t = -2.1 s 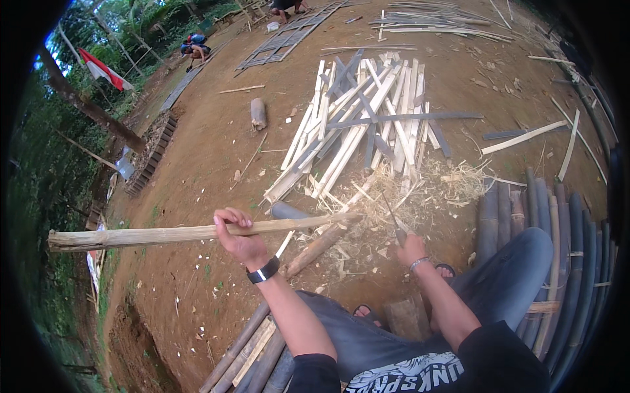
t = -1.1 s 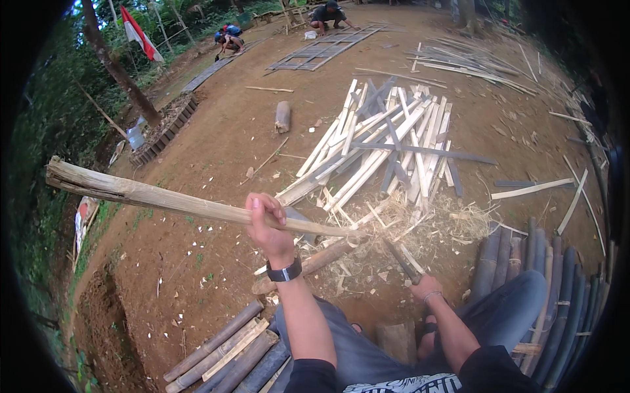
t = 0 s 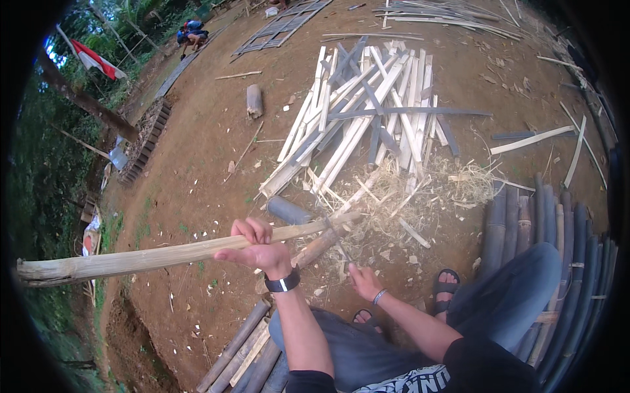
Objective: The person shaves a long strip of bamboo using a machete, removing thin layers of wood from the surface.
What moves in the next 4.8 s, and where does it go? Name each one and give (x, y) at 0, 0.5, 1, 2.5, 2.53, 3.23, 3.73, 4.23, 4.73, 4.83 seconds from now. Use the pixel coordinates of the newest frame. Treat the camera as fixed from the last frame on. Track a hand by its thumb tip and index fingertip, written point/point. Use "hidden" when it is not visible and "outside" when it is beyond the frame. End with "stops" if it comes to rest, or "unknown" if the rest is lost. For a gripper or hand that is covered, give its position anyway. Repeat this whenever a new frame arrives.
long pale bamboo strip: (202, 251) (203, 254) (215, 271) (216, 266) (216, 260) (217, 251) (213, 253) (191, 243) (187, 235) (185, 237)
machete: (338, 239) (329, 238) (322, 243) (339, 238) (338, 236) (328, 244) (357, 229) (354, 230) (395, 206) (387, 210)
left hand: (212, 260)/(251, 243) (217, 266)/(256, 246) (207, 283)/(245, 261) (217, 278)/(257, 254) (217, 275)/(257, 253) (213, 269)/(254, 248) (211, 266)/(251, 248) (186, 251)/(211, 230) (189, 244)/(214, 231) (189, 248)/(215, 233)
right hand: (349, 264)/(354, 285) (348, 264)/(353, 287) (337, 266)/(343, 292) (348, 261)/(352, 286) (345, 265)/(351, 291) (345, 268)/(351, 288) (360, 252)/(367, 274) (378, 262)/(391, 261) (400, 252)/(412, 255) (398, 256)/(410, 257)

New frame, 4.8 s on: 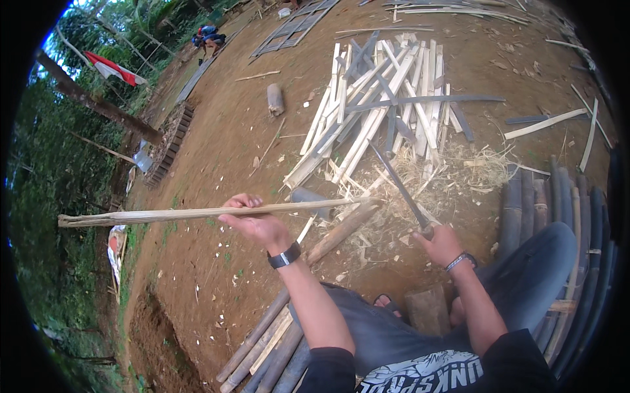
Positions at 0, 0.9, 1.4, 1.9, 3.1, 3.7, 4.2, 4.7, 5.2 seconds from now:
long pale bamboo strip: (215, 211) (235, 227) (234, 228) (235, 223) (239, 212) (240, 207) (231, 193) (222, 172) (219, 184)
machete: (403, 191) (340, 227) (347, 216) (360, 217) (366, 216) (364, 212) (369, 199) (384, 183) (358, 201)
left hand: (217, 220)/(242, 209) (218, 244)/(252, 227) (224, 244)/(258, 226) (222, 239)/(256, 220) (219, 228)/(253, 211) (220, 222)/(255, 206) (229, 204)/(264, 193) (242, 190)/(276, 181) (235, 197)/(268, 187)
right hand: (414, 235)/(427, 236) (362, 244)/(368, 269) (365, 246)/(368, 271) (368, 239)/(372, 264) (373, 241)/(382, 262) (372, 241)/(381, 261) (381, 232)/(386, 252) (400, 213)/(398, 238) (380, 228)/(381, 250)

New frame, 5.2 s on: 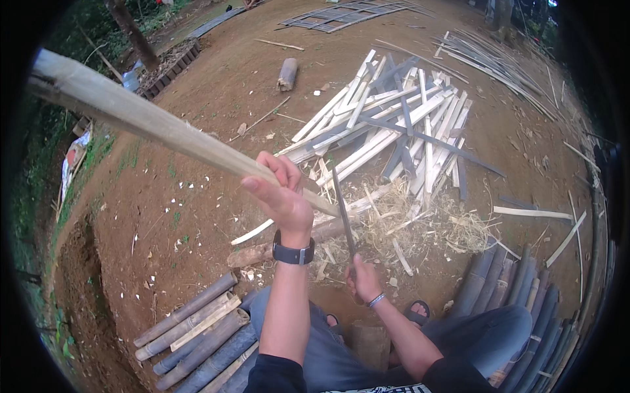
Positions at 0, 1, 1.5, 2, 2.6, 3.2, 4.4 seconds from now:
long pale bamboo strip: (217, 153) (227, 211) (238, 204) (244, 194) (238, 195) (249, 194) (232, 187)
machete: (345, 218) (332, 233) (341, 226) (345, 233) (339, 236) (324, 238) (371, 211)
left hand: (237, 184)/(276, 180) (202, 227)/(248, 213) (211, 210)/(258, 196) (212, 206)/(258, 195) (204, 207)/(253, 197) (210, 205)/(258, 195) (211, 197)/(256, 191)
right hand: (358, 254)/(350, 276) (340, 263)/(338, 287) (344, 252)/(344, 280) (343, 262)/(343, 284) (344, 260)/(340, 286) (341, 261)/(336, 287) (363, 256)/(365, 265)

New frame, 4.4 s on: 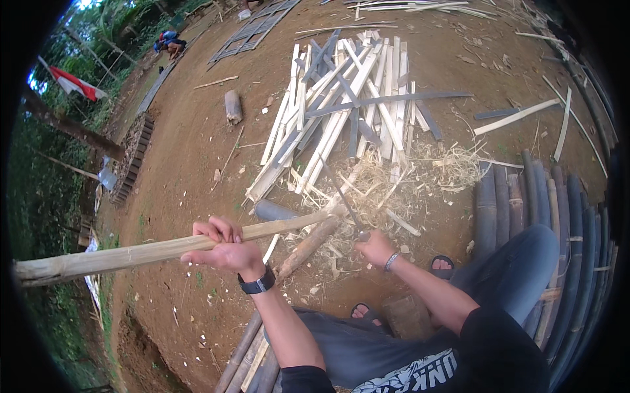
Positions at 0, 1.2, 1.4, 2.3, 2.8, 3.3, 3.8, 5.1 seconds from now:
long pale bamboo strip: (192, 245) (189, 261) (193, 271) (202, 262) (207, 257) (208, 256) (202, 259) (204, 261)
machete: (344, 199) (361, 220) (349, 245) (346, 219) (341, 229) (333, 230) (337, 231) (347, 222)
left hand: (179, 259)/(213, 238) (180, 274)/(207, 253) (181, 285)/(206, 263) (179, 282)/(207, 258) (177, 279)/(208, 255) (175, 279)/(206, 256) (177, 278)/(208, 257) (174, 283)/(201, 262)
right hand: (354, 243)/(362, 250) (370, 261)/(383, 270) (352, 273)/(364, 281) (356, 243)/(365, 267) (351, 244)/(363, 266) (347, 254)/(356, 274) (347, 249)/(356, 272) (354, 239)/(366, 260)

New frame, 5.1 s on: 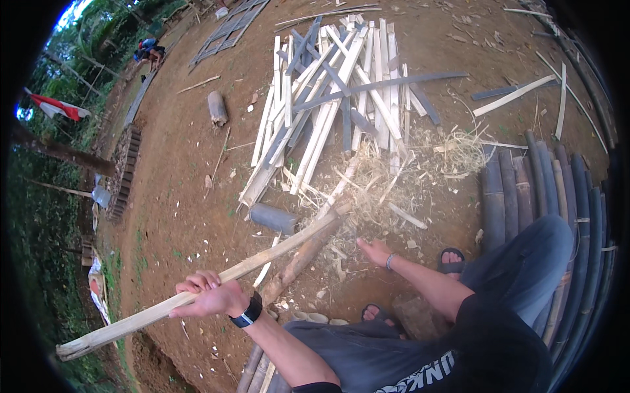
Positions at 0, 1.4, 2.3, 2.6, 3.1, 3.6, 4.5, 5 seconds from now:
long pale bamboo strip: (197, 292) (191, 296) (184, 310) (184, 311) (176, 309) (165, 336) (204, 357) (206, 359)
machete: (346, 222) (345, 223) (327, 231) (345, 229) (351, 225) (319, 245) (296, 269) (235, 290)
left hand: (169, 319)/(194, 293) (169, 318)/(196, 293) (183, 326)/(213, 296) (183, 330)/(214, 297) (182, 328)/(213, 293) (102, 351)/(142, 342) outside/(179, 382) outside/(183, 384)
right hand: (356, 240)/(370, 260) (351, 247)/(362, 268) (341, 254)/(354, 279) (350, 252)/(357, 275) (353, 250)/(360, 271) (335, 273)/(352, 293) (320, 289)/(340, 311) (297, 324)/(322, 332)

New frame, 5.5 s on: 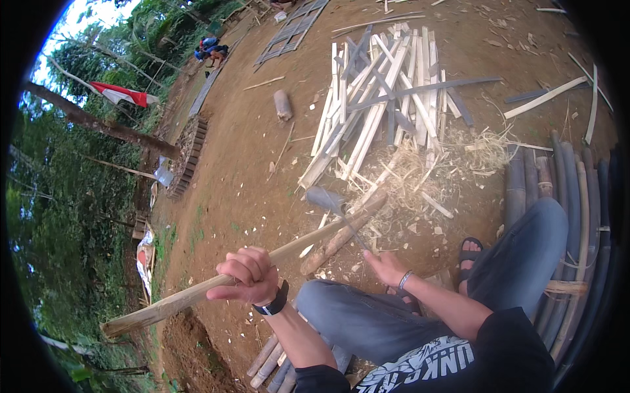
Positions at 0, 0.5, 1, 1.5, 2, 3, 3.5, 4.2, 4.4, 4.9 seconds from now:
long pale bamboo strip: (258, 262) (264, 263) (268, 262) (257, 258) (267, 256) (281, 270) (294, 258) (292, 266) (298, 265) (308, 265)
machete: (348, 226) (343, 231) (333, 231) (357, 220) (333, 228) (359, 239) (353, 256) (390, 224) (351, 252) (353, 246)
left hand: (204, 298)/(243, 282) (208, 304)/(250, 284) (206, 315)/(253, 286) (197, 300)/(237, 274) (202, 303)/(249, 279) (197, 325)/(236, 305) (212, 299)/(246, 285) (214, 308)/(249, 292) (216, 311)/(252, 294) (220, 315)/(254, 300)
right hand: (359, 253)/(374, 278) (356, 258)/(371, 283) (357, 265)/(373, 289) (365, 248)/(376, 274) (363, 254)/(378, 280) (382, 284)/(394, 289) (383, 286)/(392, 283) (415, 254)/(426, 255) (390, 272)/(398, 280) (387, 265)/(396, 283)

